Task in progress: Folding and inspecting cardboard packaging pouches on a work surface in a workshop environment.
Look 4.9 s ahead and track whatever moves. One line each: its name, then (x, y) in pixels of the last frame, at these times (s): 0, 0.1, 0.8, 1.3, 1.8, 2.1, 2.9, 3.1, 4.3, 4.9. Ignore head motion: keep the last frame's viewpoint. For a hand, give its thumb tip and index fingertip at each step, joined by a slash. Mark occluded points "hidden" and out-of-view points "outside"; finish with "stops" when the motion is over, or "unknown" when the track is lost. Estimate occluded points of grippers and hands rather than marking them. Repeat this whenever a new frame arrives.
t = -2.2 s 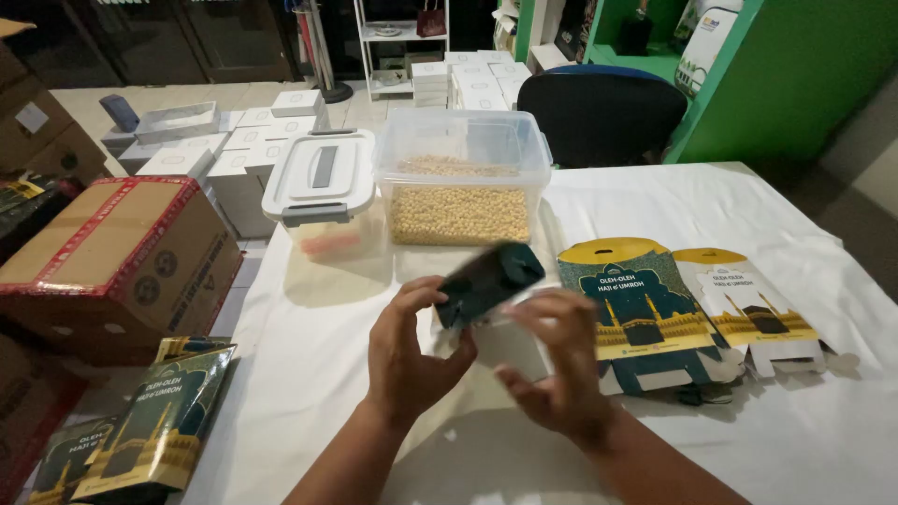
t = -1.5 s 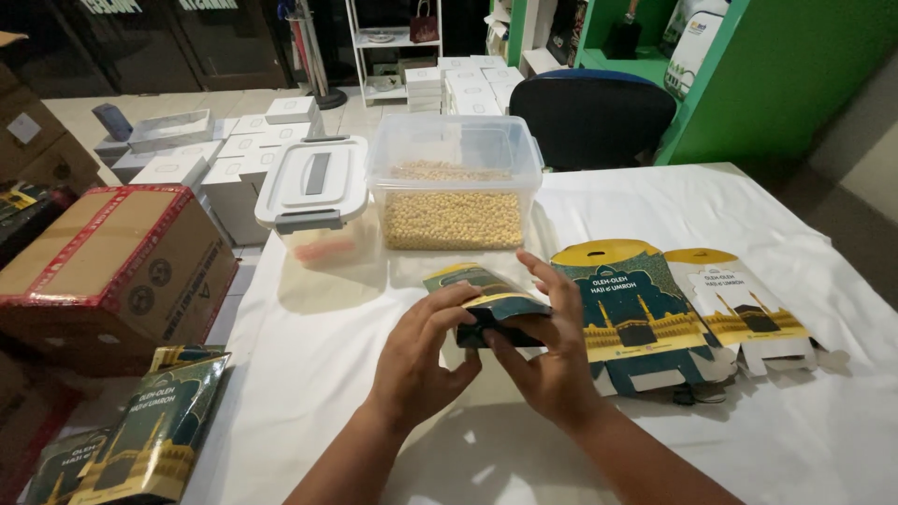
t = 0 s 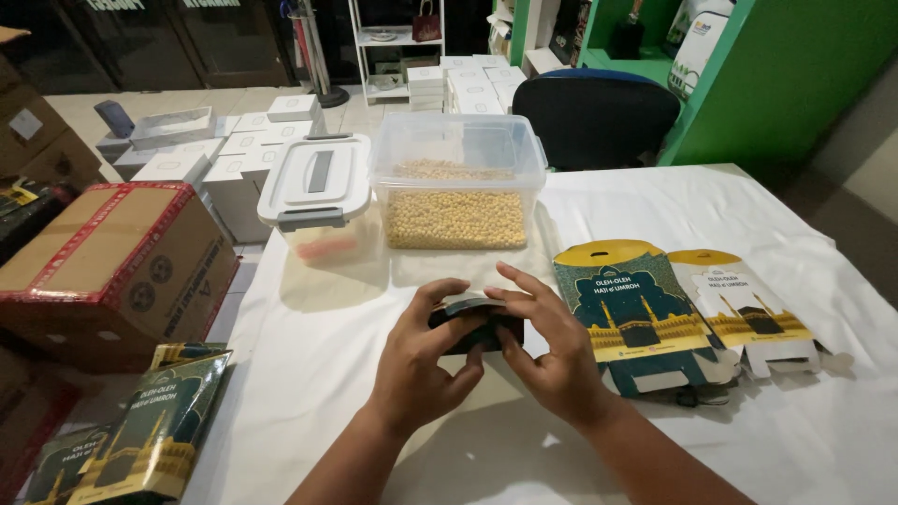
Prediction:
green and gold cardboard pouch: (476, 320) (475, 322) (463, 316) (464, 310) (468, 313) (493, 327) (496, 322) (496, 321) (488, 327) (485, 315)
left hand: (473, 345)/(490, 310) (476, 350)/(489, 309) (468, 327)/(464, 307) (457, 325)/(428, 295) (496, 388)/(455, 295) (505, 386)/(491, 337) (505, 376)/(485, 327) (502, 376)/(482, 325) (488, 366)/(460, 295) (466, 328)/(440, 293)
right hand: (500, 331)/(492, 302) (500, 329)/(494, 312) (494, 335)/(494, 304) (502, 331)/(505, 297) (501, 377)/(491, 328) (536, 352)/(515, 312) (503, 337)/(512, 277) (510, 335)/(512, 280) (495, 367)/(515, 281) (503, 334)/(536, 285)

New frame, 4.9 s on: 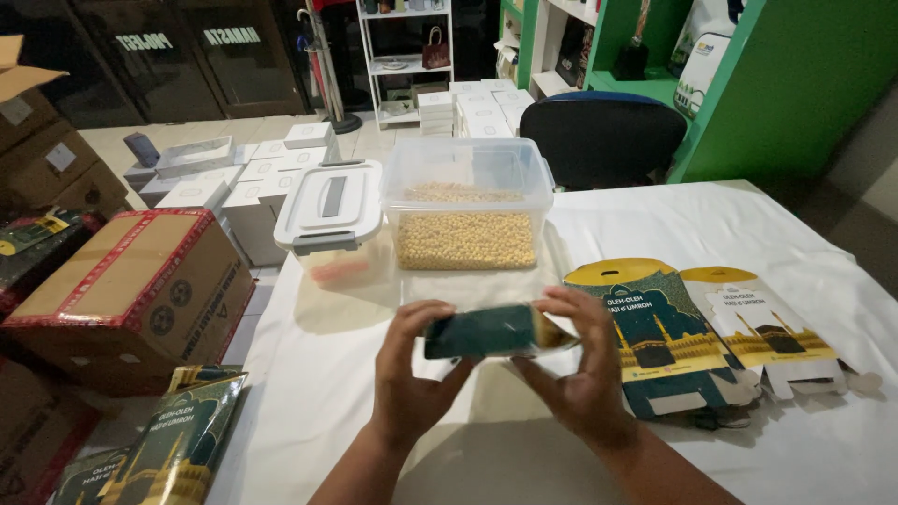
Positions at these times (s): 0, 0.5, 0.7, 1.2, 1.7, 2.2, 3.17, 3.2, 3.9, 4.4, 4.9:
green and gold cardboard pouch: (494, 334) (499, 310) (489, 335) (470, 332) (503, 360) (485, 340) (479, 341) (479, 341) (482, 344) (484, 348) (491, 346)
left hand: (475, 348)/(449, 312) (463, 332)/(397, 273) (483, 360)/(434, 282) (493, 363)/(429, 290) (501, 373)/(484, 311) (497, 384)/(439, 285) (437, 345)/(453, 293) (436, 344)/(452, 293) (448, 344)/(447, 331) (472, 350)/(450, 360) (472, 342)/(448, 356)
right hand: (513, 353)/(544, 304) (532, 331)/(578, 275) (519, 343)/(538, 288) (529, 325)/(529, 312) (522, 371)/(497, 357) (527, 351)/(520, 334) (505, 362)/(508, 326) (507, 360)/(513, 323) (510, 360)/(531, 305) (484, 377)/(479, 326) (522, 338)/(515, 315)

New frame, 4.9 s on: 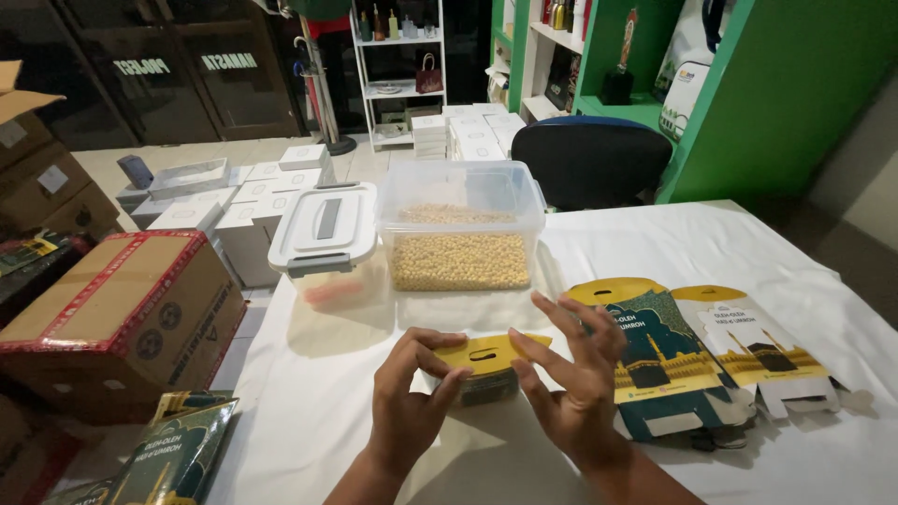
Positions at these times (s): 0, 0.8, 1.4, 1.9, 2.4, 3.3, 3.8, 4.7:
green and gold cardboard pouch: (485, 368) (469, 334) (427, 357) outside (120, 495) hidden hidden hidden
green and gold cardboard pouch: (640, 353) (640, 353) (640, 353) (640, 353) (640, 353) (640, 353) (645, 352) (499, 364)
left hand: (466, 364)/(442, 379) (457, 370)/(416, 309) (400, 383)/(393, 340) outside (49, 476)/(31, 438) (458, 389)/(453, 359) (455, 390)/(451, 356) (387, 334)/(465, 353)
right hand: (517, 360)/(509, 337) (504, 354)/(507, 318) (497, 372)/(500, 331) (478, 420)/(475, 358) (474, 418)/(472, 356) (560, 331)/(568, 325) (585, 352)/(631, 354) (541, 331)/(530, 345)

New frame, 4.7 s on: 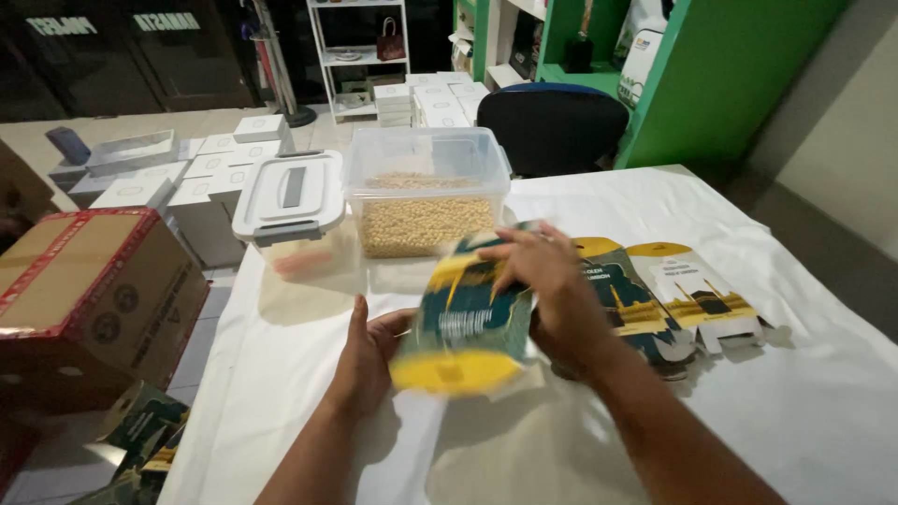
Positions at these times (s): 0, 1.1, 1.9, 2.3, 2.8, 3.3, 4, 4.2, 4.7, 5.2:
green and gold cardboard pouch: (466, 311) (431, 292) (458, 307) (457, 310) (457, 316) (454, 314) (435, 288) (443, 268) (441, 275) (447, 280)
left hand: (359, 295)/(435, 311) (450, 368)/(391, 268) (459, 347)/(392, 270) (454, 349)/(437, 301) (428, 334)/(442, 330) (419, 324)/(431, 313) (452, 364)/(457, 313) (454, 331)/(449, 312) (445, 345)/(438, 322) (449, 350)/(451, 324)
right hand: (504, 281)/(495, 295) (460, 338)/(453, 279) (466, 334)/(551, 270) (480, 321)/(485, 290) (477, 325)/(455, 317) (503, 316)/(483, 295) (477, 353)/(475, 315) (466, 331)/(471, 305) (467, 336)/(471, 312) (467, 361)/(471, 316)

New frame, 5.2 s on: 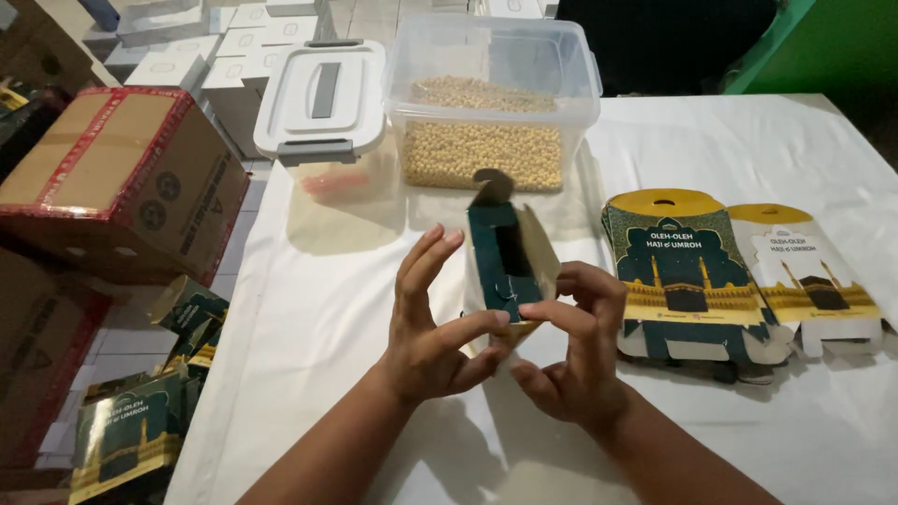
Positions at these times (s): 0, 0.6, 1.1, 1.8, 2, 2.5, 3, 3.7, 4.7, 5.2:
green and gold cardboard pouch: (508, 269) (531, 264) (522, 278) (514, 275) (507, 275) (513, 282) (507, 261) (507, 263) (494, 260) (500, 267)
left hand: (497, 348)/(502, 313) (508, 318)/(501, 279) (528, 370)/(530, 337) (521, 345)/(518, 326) (514, 345)/(510, 323) (487, 300)/(466, 277) (492, 295)/(507, 282) (518, 313)/(504, 282) (498, 301)/(513, 280) (521, 315)/(526, 288)
right hand: (518, 364)/(529, 305) (576, 271)/(581, 234) (554, 339)/(533, 305) (535, 343)/(545, 325) (533, 354)/(523, 323) (585, 341)/(609, 294) (501, 308)/(518, 266) (518, 296)/(523, 298) (517, 297)/(529, 294) (539, 308)/(551, 303)

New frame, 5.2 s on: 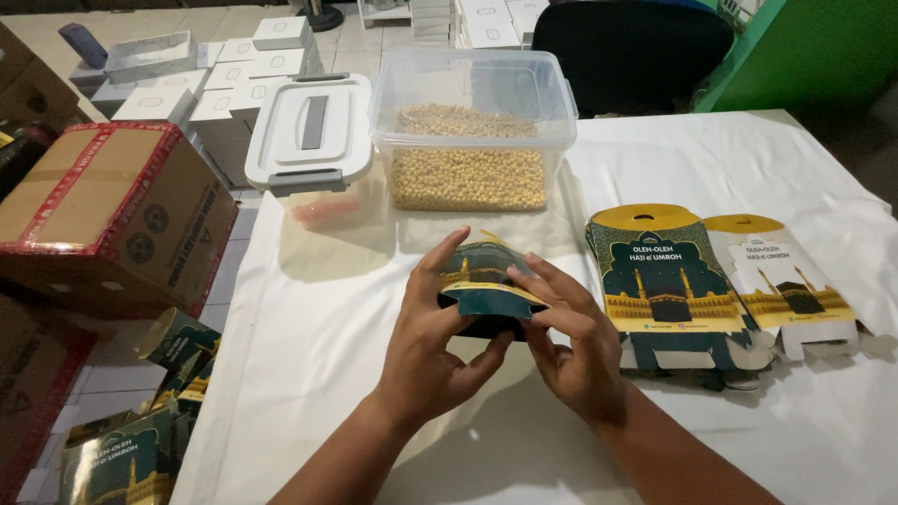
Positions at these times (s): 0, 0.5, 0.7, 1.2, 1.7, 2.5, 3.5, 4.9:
green and gold cardboard pouch: (487, 285) (482, 285) (483, 288) (481, 286) (480, 284) (471, 285) (471, 287) (493, 304)
left hand: (509, 331)/(513, 304) (492, 328)/(489, 307) (496, 325)/(493, 295) (487, 325)/(487, 297) (496, 326)/(497, 301) (477, 305)/(484, 294) (477, 308)/(469, 309) (505, 368)/(482, 316)
right hand: (526, 323)/(537, 318) (507, 325)/(521, 320) (508, 329)/(514, 312) (517, 338)/(512, 307) (508, 323)/(506, 309) (501, 333)/(497, 298) (490, 329)/(491, 308) (526, 352)/(536, 285)

